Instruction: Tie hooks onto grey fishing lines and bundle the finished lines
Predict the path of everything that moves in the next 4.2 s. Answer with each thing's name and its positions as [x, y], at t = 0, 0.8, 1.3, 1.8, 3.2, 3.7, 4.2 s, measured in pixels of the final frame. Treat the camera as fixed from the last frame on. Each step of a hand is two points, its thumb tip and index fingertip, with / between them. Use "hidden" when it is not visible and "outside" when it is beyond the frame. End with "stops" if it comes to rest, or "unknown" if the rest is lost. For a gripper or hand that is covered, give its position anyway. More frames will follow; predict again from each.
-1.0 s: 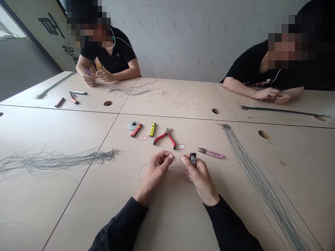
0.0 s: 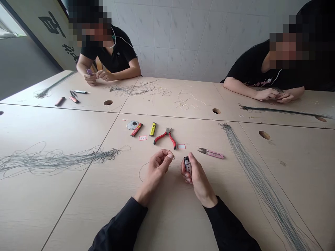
black lighter: [187, 165] [183, 168] [189, 160] [189, 162] hidden hidden outside
left hand: [173, 153]/[172, 159] [177, 157]/[176, 162] [176, 156]/[175, 161] [174, 156]/[174, 160] [222, 121]/[223, 124] [221, 121]/[221, 123] [154, 132]/[156, 127]
right hand: [188, 153]/[184, 171] [182, 158]/[184, 176] [185, 155]/[179, 164] [179, 159]/[177, 165] unknown

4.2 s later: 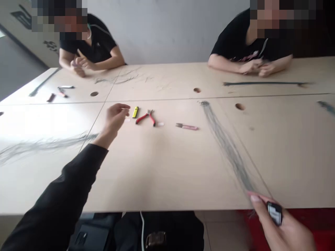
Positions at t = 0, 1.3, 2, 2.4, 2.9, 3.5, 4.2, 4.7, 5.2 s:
black lighter: [274, 213] [216, 182] [143, 149] [115, 136] [111, 135] [106, 130] [103, 132] [100, 140] [100, 143]
left hand: [127, 112]/[130, 109] [58, 195]/[65, 187] [76, 138]/[82, 135] [87, 139]/[93, 136] [83, 139]/[91, 136] [79, 138]/[85, 134] [78, 139]/[83, 132] [74, 138]/[74, 131] [72, 138]/[72, 131]
right hand: [249, 200]/[248, 200] [203, 178]/[209, 179] [134, 149]/[140, 153] [111, 138]/[113, 141] [107, 137]/[108, 138] [102, 133]/[104, 133] [98, 134]/[101, 136] [94, 141]/[95, 140] [98, 144]/[94, 143]

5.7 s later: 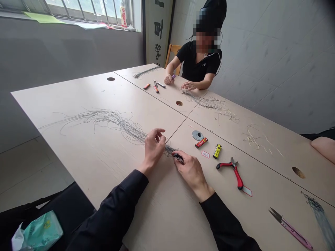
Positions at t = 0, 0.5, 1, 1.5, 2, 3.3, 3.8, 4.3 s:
black lighter: [178, 158] [175, 153] [178, 154] [176, 152] [183, 151] [190, 153] [198, 162] [211, 172]
left hand: [162, 137]/[166, 132] [162, 138]/[166, 133] [161, 137]/[165, 132] [161, 137]/[165, 133] [170, 146]/[172, 148] [168, 148]/[169, 150] [160, 142]/[165, 136] [162, 142]/[165, 136]
right hand: [176, 159]/[171, 154] [174, 156]/[174, 153] [176, 156]/[176, 153] [174, 155]/[176, 159] [178, 152]/[179, 156] [183, 152]/[185, 159] [190, 159]/[190, 164] [202, 168]/[200, 173]

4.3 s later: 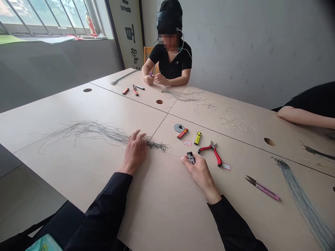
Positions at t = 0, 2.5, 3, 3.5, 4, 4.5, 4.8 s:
black lighter: [191, 158] [268, 208] [253, 187] [253, 190] [252, 190] [247, 189] [250, 189]
grey fishing line with hook: [170, 154] [240, 230] [252, 237] [248, 232] [246, 233] stops
left hand: [144, 141]/[147, 135] [151, 157]/[154, 152] [237, 182]/[231, 179] [236, 184]/[230, 185] [235, 185]/[229, 187] [234, 184]/[229, 186] [232, 183]/[228, 185]
right hand: [182, 156]/[183, 161] [244, 197]/[240, 194] [242, 182]/[235, 185] [242, 182]/[235, 186] [241, 182]/[234, 188] [235, 182]/[234, 190] [239, 181]/[234, 188]

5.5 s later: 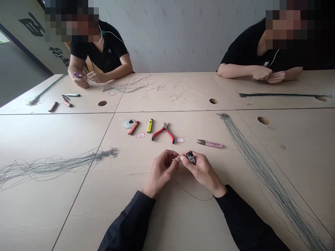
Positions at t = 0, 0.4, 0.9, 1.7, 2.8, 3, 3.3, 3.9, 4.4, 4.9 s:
right hand: [181, 156]/[183, 163] [181, 156]/[183, 163] [182, 155]/[183, 162] [182, 155]/[183, 161] [181, 157]/[184, 164] [182, 157]/[184, 164] [182, 157]/[185, 165] [181, 158]/[183, 164] [191, 149]/[183, 156] [186, 151]/[189, 169]

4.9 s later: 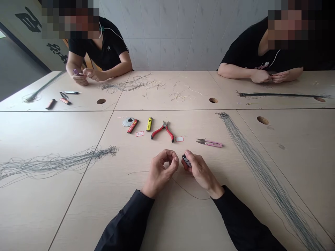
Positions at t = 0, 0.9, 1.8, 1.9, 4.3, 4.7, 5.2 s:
black lighter: [187, 162] [186, 164] [187, 163] [191, 160] hidden [231, 108] [278, 133]
left hand: [178, 157]/[176, 160] [181, 159]/[181, 162] [182, 159]/[181, 162] [181, 159]/[180, 162] [195, 176]/[196, 180] [192, 174]/[194, 179] [193, 175]/[194, 178]
right hand: [186, 150]/[188, 168] [186, 151]/[191, 169] [188, 151]/[190, 169] [192, 149]/[190, 166] outside [225, 105]/[226, 110] [262, 135]/[277, 141]

